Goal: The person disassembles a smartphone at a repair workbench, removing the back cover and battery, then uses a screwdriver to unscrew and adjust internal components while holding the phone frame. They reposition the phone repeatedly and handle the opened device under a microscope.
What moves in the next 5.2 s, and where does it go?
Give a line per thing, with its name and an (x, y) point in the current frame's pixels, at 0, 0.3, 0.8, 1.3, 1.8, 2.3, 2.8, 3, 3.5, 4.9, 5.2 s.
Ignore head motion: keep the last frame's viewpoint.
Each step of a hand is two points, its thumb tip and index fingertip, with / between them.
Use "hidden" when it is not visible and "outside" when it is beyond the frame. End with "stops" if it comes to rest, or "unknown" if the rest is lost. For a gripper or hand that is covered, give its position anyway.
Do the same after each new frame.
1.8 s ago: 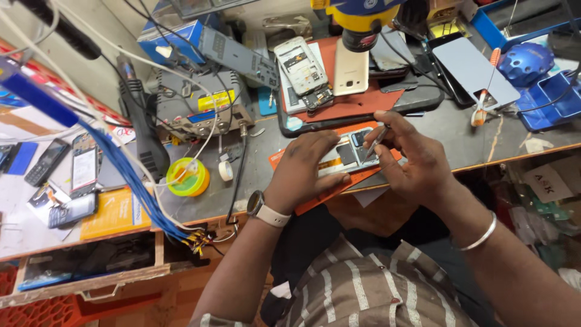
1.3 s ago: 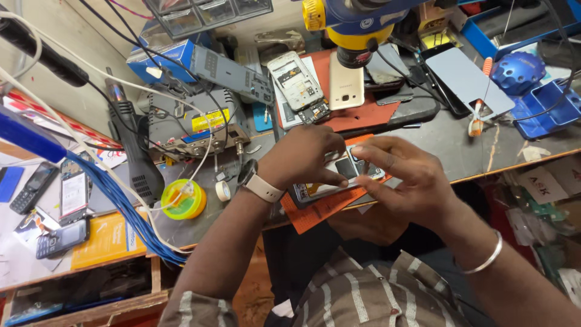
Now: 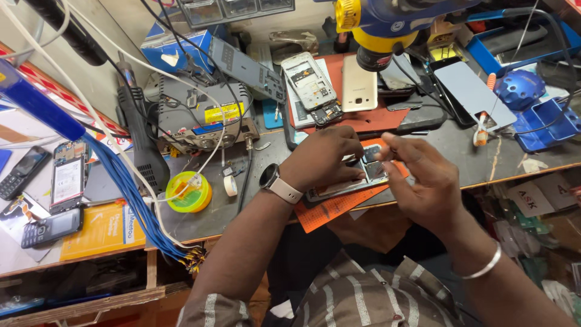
silver precision screwdriver: (387, 161) (382, 163) (394, 155) (425, 140) (425, 151) (421, 155) (413, 155) (414, 155) (411, 155) (411, 158) (413, 160)
left hand: (361, 180)/(356, 158) (362, 176)/(356, 156) (363, 173)/(364, 154) (364, 159)/(361, 153) (350, 140)/(344, 137) (349, 144)/(346, 141) (345, 146)/(346, 144) (338, 140)/(340, 138) (348, 152)/(338, 146) (366, 156)/(355, 150) (366, 156)/(353, 151)
right hand: (383, 165)/(386, 132) (382, 173)/(385, 134) (387, 167)/(406, 123) (410, 153)/(451, 111) (416, 162)/(446, 125) (412, 164)/(435, 130) (407, 163)/(414, 133) (410, 160)/(415, 133) (408, 160)/(414, 131) (407, 165)/(418, 129) (409, 166)/(423, 131)

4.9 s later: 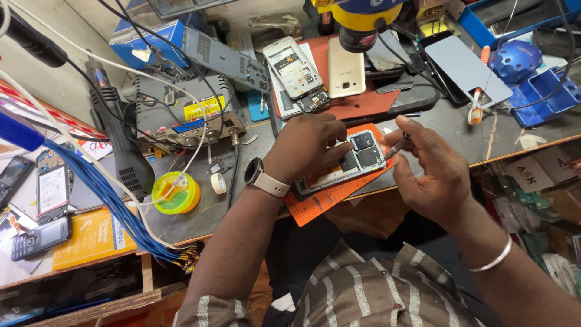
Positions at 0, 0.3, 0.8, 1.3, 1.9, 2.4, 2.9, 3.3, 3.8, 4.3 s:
opened smartphone: (340, 164) (340, 165) (341, 170) (352, 167) (346, 155) stops
silver precision screwdriver: (396, 148) (397, 150) (402, 157) (406, 147) (411, 136) (407, 135) (422, 138) (416, 136) (407, 127) (410, 98)
left hand: (350, 148)/(338, 142) (350, 148)/(337, 143) (351, 150)/(338, 146) (368, 152)/(348, 147) (362, 138)/(347, 132) unknown
right hand: (393, 155)/(401, 116) (394, 156)/(405, 118) (396, 163)/(404, 132) (409, 156)/(423, 125) (403, 144)/(417, 104) (394, 146)/(416, 105) (418, 142)/(437, 107) (409, 142)/(428, 101) (400, 137)/(418, 89) (402, 110)/(439, 57)

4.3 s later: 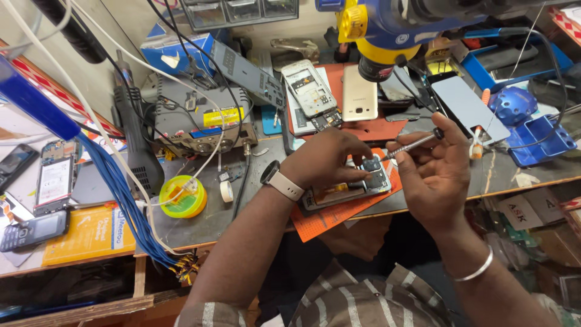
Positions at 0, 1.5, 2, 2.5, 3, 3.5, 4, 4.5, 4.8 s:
silver precision screwdriver: (410, 146) (405, 135) (408, 131) (410, 132) (411, 134) (412, 135) (416, 194) (414, 191) (414, 189)
thin flat metal pry tool: (397, 162) (397, 162) (397, 162) (359, 167) (350, 169) (403, 166) stops
left hand: (365, 175)/(366, 157) (346, 157)/(340, 154) (342, 155)/(336, 154) (349, 167)/(339, 161) (343, 164)/(340, 161) (346, 162)/(342, 158) (360, 165)/(360, 158) (362, 169)/(366, 161) (362, 169)/(366, 161)
right hand: (403, 155)/(436, 116) (398, 141)/(427, 105) (399, 142)/(414, 107) (368, 176)/(374, 165) (372, 178)/(373, 172) (401, 142)/(402, 138) (400, 190)/(410, 184) (395, 187)/(395, 177) (395, 188)/(392, 177)

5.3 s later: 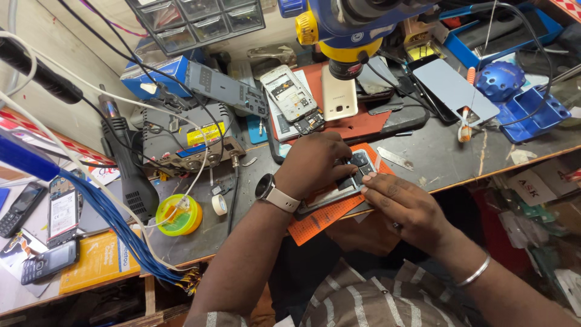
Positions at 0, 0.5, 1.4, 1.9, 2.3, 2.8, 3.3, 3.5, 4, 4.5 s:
silver precision screwdriver: (388, 213) (379, 214) (370, 224) (389, 203) (370, 213) (375, 216) (414, 144) (370, 144) (361, 164) (402, 119)
left hand: (355, 171)/(347, 158) (356, 172)/(346, 160) (358, 171)/(346, 162) (355, 170)/(344, 162) (356, 173)/(344, 163) (357, 164)/(343, 162) (308, 147)/(307, 146) (311, 149)/(307, 145) (338, 158)/(329, 152) (349, 168)/(340, 157)
right hand: (379, 203)/(366, 189) (364, 210)/(362, 187) (362, 213)/(363, 188) (378, 198)/(369, 179) (365, 209)/(361, 185) (368, 208)/(366, 186) (406, 153)/(419, 133) (391, 145)/(408, 109) (371, 160)/(366, 145) (405, 135)/(412, 123)

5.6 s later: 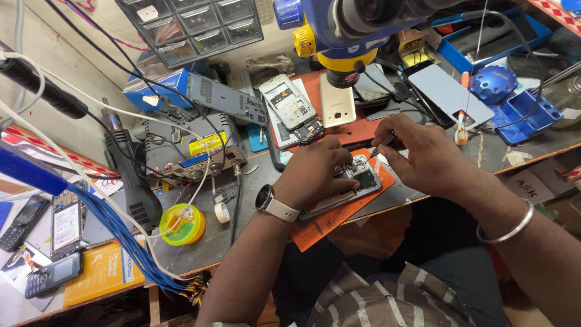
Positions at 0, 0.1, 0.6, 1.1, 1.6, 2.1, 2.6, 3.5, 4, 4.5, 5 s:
silver precision screwdriver: (382, 145) (382, 145) (382, 143) (372, 154) (371, 153) (370, 151) (377, 148) (378, 151) (377, 151) (374, 146) (369, 159)
left hand: (358, 191)/(347, 166) (358, 191)/(346, 166) (358, 190)/(348, 166) (358, 190)/(348, 167) (358, 190)/(348, 167) (357, 182)/(350, 159) (343, 166)/(337, 163) (344, 166)/(338, 163) (343, 167)/(337, 164) (349, 170)/(343, 162) (329, 159)/(326, 161)
right hand: (383, 152)/(383, 136) (383, 152)/(382, 137) (382, 151)/(382, 134) (372, 149)/(376, 142) (367, 157)/(361, 137) (371, 153)/(368, 145) (377, 150)/(380, 140) (380, 152)/(381, 141) (379, 153)/(379, 142) (372, 150)/(371, 139) (365, 164)/(364, 155)

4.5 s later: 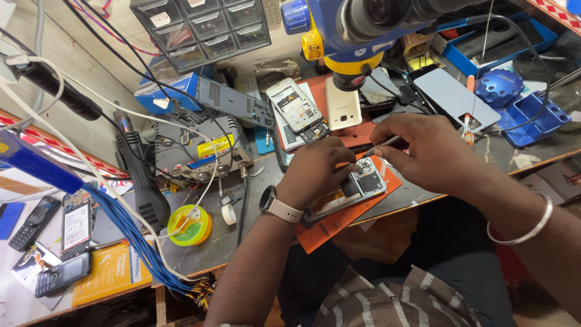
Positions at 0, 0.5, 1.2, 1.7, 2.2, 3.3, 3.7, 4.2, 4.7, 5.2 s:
silver precision screwdriver: (381, 146) (376, 160) hidden hidden (365, 161) (369, 151) (352, 157) (357, 152) (362, 146) (378, 146)
left hand: (356, 171)/(350, 163) (336, 161)/(332, 163) (336, 164)/(328, 165) (340, 172)/(340, 165) (344, 173)/(345, 164) (332, 164)/(324, 165) (329, 166)/(322, 164) (331, 165)/(328, 162) (348, 171)/(341, 163) (340, 170)/(323, 166)
right hand: (379, 150)/(379, 140) (372, 164)/(371, 156) (360, 165)/(361, 154) (360, 174)/(349, 150) (367, 165)/(361, 155) (368, 157)/(364, 145) (361, 156)/(339, 148) (355, 162)/(343, 146) (363, 152)/(355, 138) (382, 147)/(376, 134)

